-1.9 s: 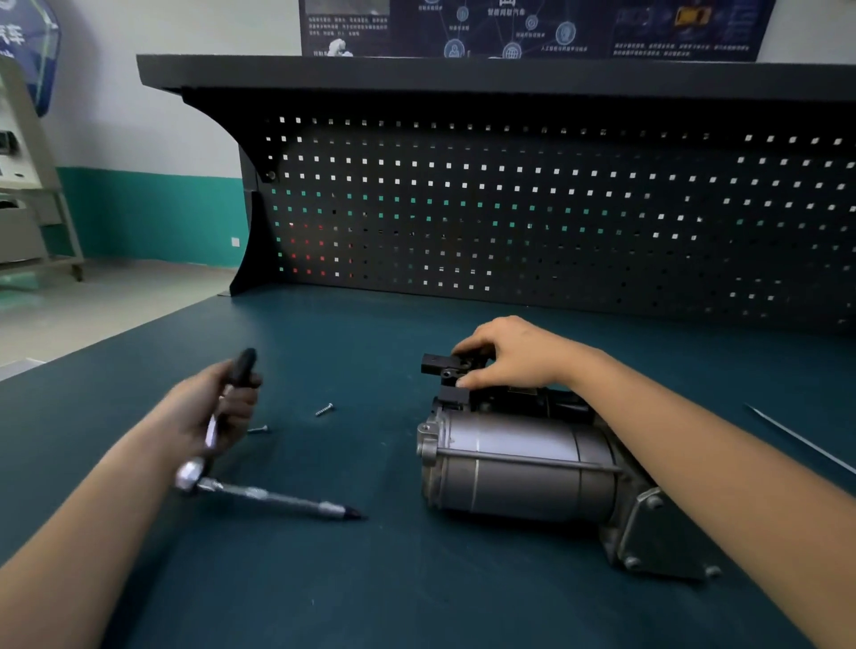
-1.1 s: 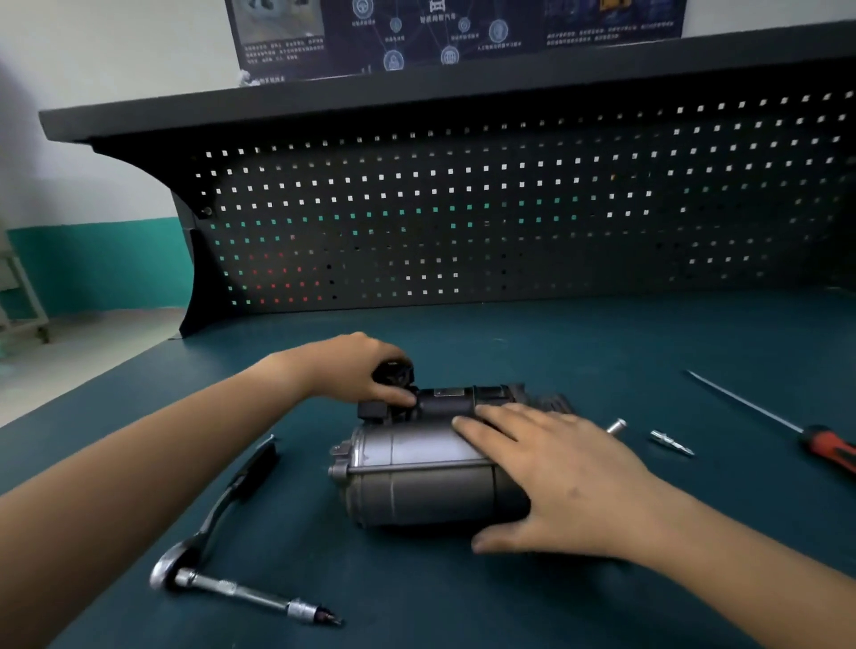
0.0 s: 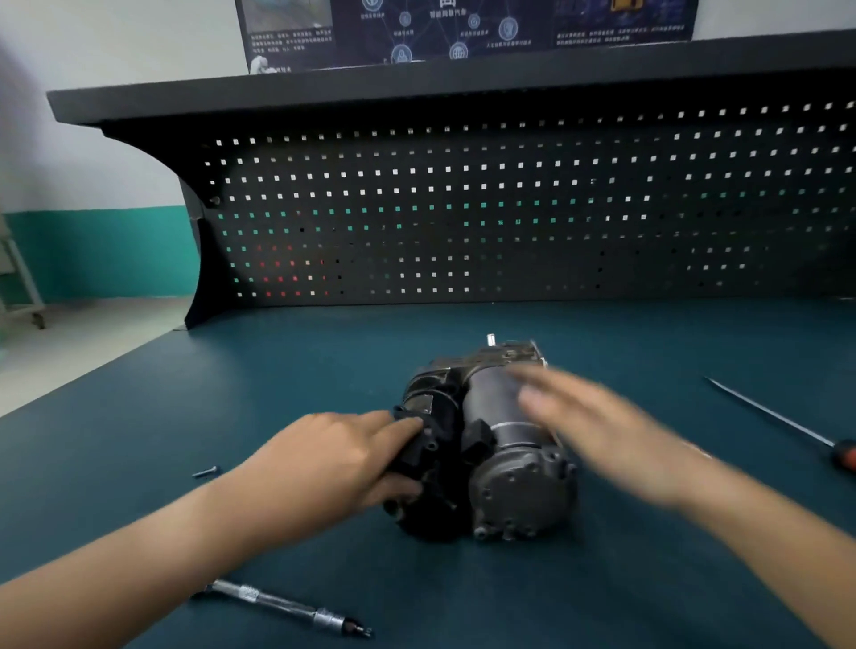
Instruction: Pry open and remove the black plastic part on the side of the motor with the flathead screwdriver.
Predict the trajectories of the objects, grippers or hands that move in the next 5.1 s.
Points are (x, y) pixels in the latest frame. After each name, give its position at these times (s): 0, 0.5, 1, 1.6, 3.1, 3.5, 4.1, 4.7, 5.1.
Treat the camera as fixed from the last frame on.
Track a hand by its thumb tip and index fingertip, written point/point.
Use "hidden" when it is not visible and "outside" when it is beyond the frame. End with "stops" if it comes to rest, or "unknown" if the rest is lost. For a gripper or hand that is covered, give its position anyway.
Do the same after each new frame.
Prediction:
silver and black compressor motor: (481, 442) (478, 432) (508, 405) (516, 403) hidden hidden hidden (532, 414) (527, 427)
red and black flathead screwdriver: (832, 446) (832, 446) (832, 446) (832, 446) hidden hidden hidden outside (831, 522)
black plastic valve part: (412, 444) (445, 454) (544, 409) (573, 401) (638, 404) (638, 404) (638, 404) (638, 404) (658, 374)
left hand: (421, 481)/(408, 433) (474, 452)/(425, 437) (449, 375)/(448, 343) (459, 369)/(449, 364) unknown
right hand: (493, 421)/(483, 357) (480, 523)/(498, 430) (579, 371)/(573, 320) (574, 398)/(555, 378) unknown

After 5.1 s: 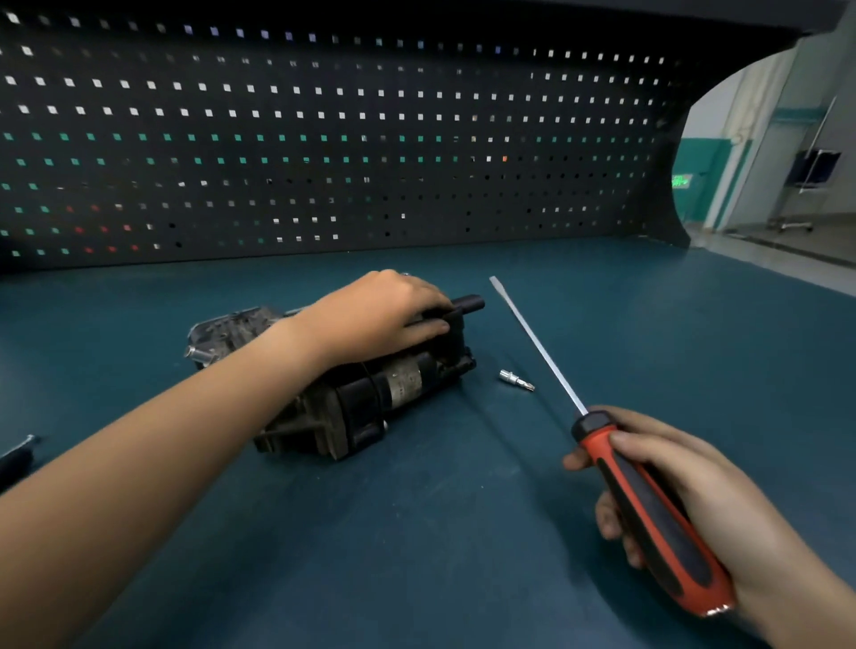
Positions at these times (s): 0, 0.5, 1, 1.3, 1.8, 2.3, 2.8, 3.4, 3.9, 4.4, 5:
silver and black compressor motor: (345, 381) (348, 381) (340, 365) (341, 366) (335, 376) (327, 390) (316, 409) (314, 457) (300, 397) (323, 394) (308, 430)
red and black flathead screwdriver: (593, 428) (591, 436) (612, 490) (613, 473) (647, 521) (695, 587) outside outside outside (662, 593) (637, 576)
black plastic valve part: (455, 308) (461, 306) (451, 316) (451, 316) (451, 316) (451, 316) (467, 365) (430, 413) (352, 331) stops
left hand: (445, 319)/(454, 302) (437, 310)/(446, 298) (302, 298)/(280, 314) (292, 296)/(269, 316) unknown
right hand: (600, 447)/(569, 417) (595, 448)/(567, 423) (600, 516)/(584, 450) (605, 505)/(592, 428) unknown

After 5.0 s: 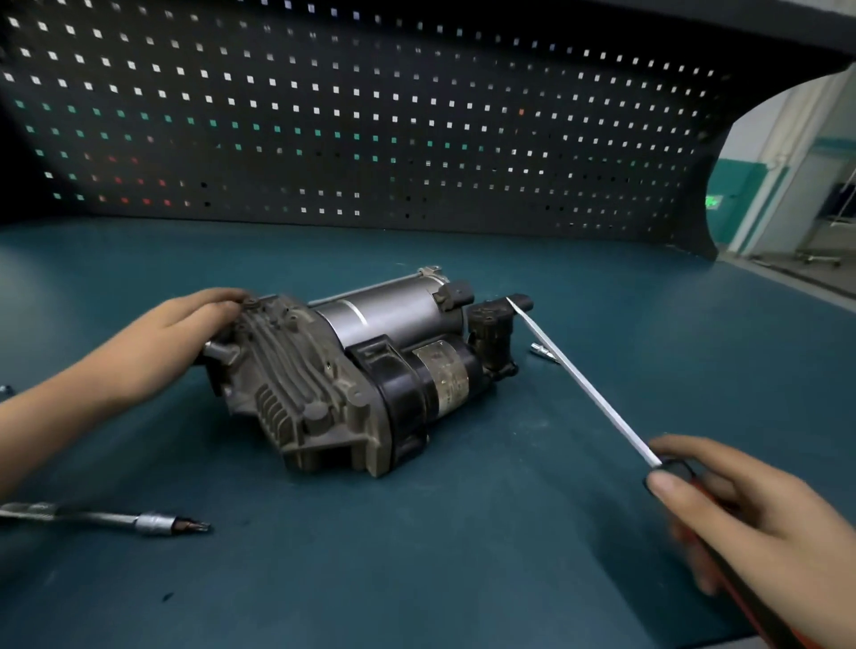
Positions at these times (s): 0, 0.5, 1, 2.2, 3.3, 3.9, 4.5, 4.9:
silver and black compressor motor: (361, 368) (359, 384) (364, 370) (431, 393) (436, 383) (379, 397) (325, 380) (325, 379)
red and black flathead screwdriver: (669, 475) (524, 312) (544, 287) (605, 391) (590, 396) (583, 399) (560, 355) (456, 275)
left hand: (247, 305)/(266, 306) (227, 367)/(243, 346) (280, 446)/(343, 331) (448, 418)/(473, 356) (423, 415)/(472, 361) (332, 384)/(391, 331) (249, 346)/(247, 340) (225, 331)/(247, 319)
right hand: (666, 489)/(629, 445) (484, 316)/(496, 311) (543, 276)/(518, 293) (621, 418)/(576, 352) (592, 415)/(569, 379) (558, 402)/(562, 405) (521, 342)/(532, 364) (398, 255)/(422, 269)

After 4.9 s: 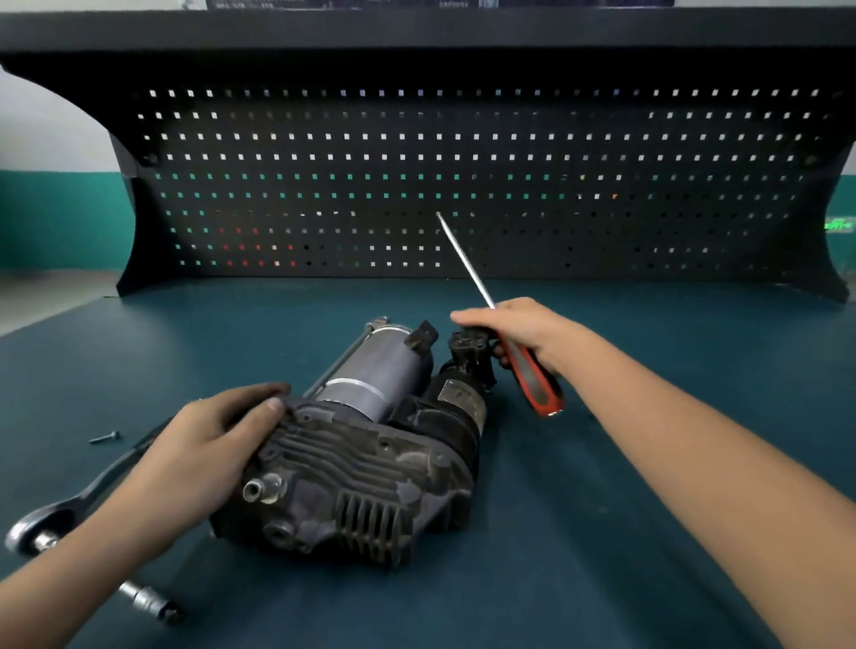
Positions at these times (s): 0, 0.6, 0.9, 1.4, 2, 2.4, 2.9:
silver and black compressor motor: (368, 442) (404, 415) (406, 443) (408, 439) (407, 446) (406, 436) (411, 423)
red and black flathead screwdriver: (506, 335) (751, 540) outside outside outside outside outside
black plastic valve part: (471, 341) (471, 341) (542, 396) (549, 394) (552, 394) (547, 392) (533, 394)
left hand: (278, 394)/(297, 383) (356, 331)/(348, 336) (515, 396)/(520, 375) (514, 384)/(517, 371) (509, 396)/(489, 378) (516, 385)/(525, 360) (395, 349)/(391, 322)
right hand: (445, 315)/(470, 329) (680, 450)/(670, 515) outside (709, 621)/outside (707, 627)/outside (699, 619)/outside (659, 592)/(653, 648)

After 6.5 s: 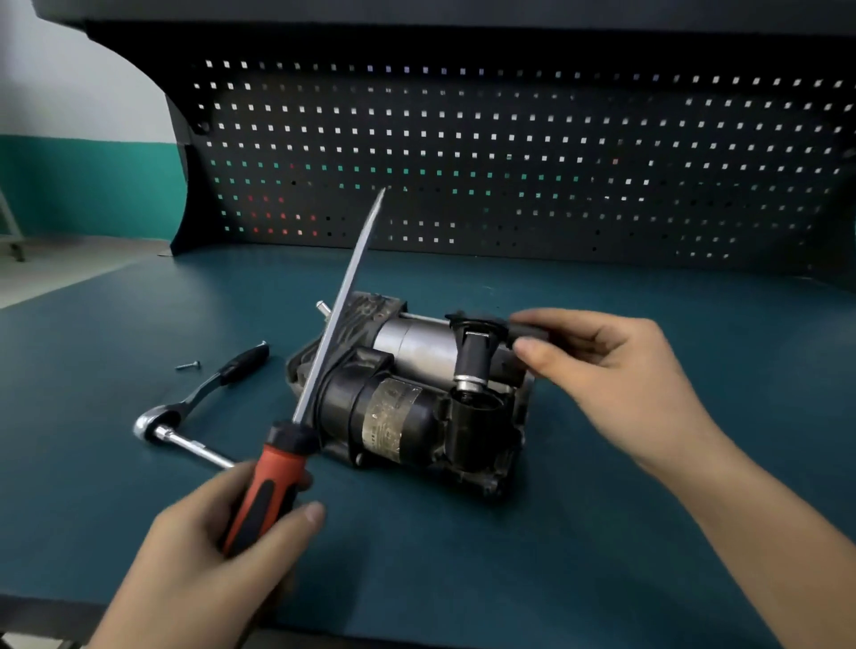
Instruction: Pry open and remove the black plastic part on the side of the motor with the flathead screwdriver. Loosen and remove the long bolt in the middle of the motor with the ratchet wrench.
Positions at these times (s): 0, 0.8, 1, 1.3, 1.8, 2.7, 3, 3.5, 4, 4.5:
silver and black compressor motor: (408, 391) (386, 375) (371, 370) (371, 363) (397, 354) (429, 363) stops
red and black flathead screwdriver: (292, 439) (98, 264) (90, 297) (107, 331) (122, 275) (684, 307) (807, 383) (768, 402) stops
black plastic valve part: (477, 341) (166, 314) (140, 336) (152, 339) (172, 330) stops
left hand: (329, 499)/(319, 482) (140, 309)/(120, 299) (119, 329)/(104, 332) (135, 328)/(128, 342) (126, 265)/(128, 302) (400, 338)/(405, 307) (361, 367)/(358, 322) (358, 384)/(360, 321) (347, 394)/(345, 313) (333, 363)/(328, 371)
right hand: (506, 342)/(502, 323) (374, 430)/(397, 399) (370, 401)/(401, 398) (375, 407)/(403, 393) (419, 380)/(437, 360) (681, 362)/(683, 395) (824, 413)/(854, 435) (784, 415)/(816, 452) (538, 380)/(528, 315) (487, 393)/(493, 300)

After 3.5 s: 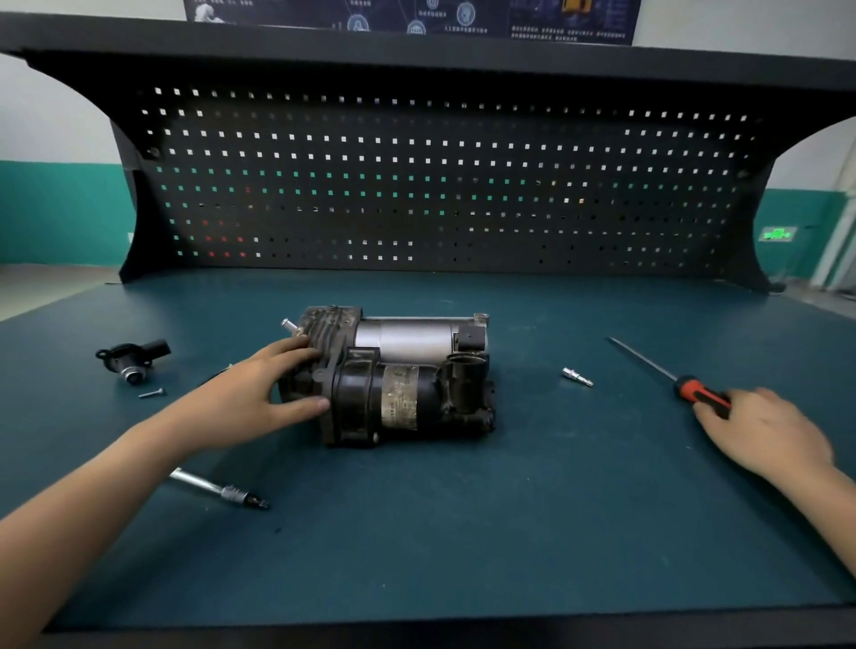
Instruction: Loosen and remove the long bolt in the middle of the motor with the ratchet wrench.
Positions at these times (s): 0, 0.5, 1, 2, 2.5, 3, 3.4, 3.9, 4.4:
silver and black compressor motor: (391, 375) (390, 371) (392, 372) (381, 327) (392, 317) (398, 317) (410, 305) (429, 314) (437, 341)
left hand: (330, 398)/(328, 338) (319, 408)/(313, 332) (304, 380)/(298, 389) (301, 251)/(278, 285) (320, 242)/(300, 288) (328, 243)/(333, 278) (355, 238)/(346, 264) (397, 237)/(387, 261) (439, 268)/(425, 286)
right hand: (698, 397)/(725, 426) (492, 381)/(481, 325) (450, 396)/(450, 313) (444, 256)/(432, 289) (433, 270)/(445, 251) (451, 261)/(430, 251) (436, 289)/(452, 258) (461, 297)/(472, 257) (469, 316)/(512, 298)

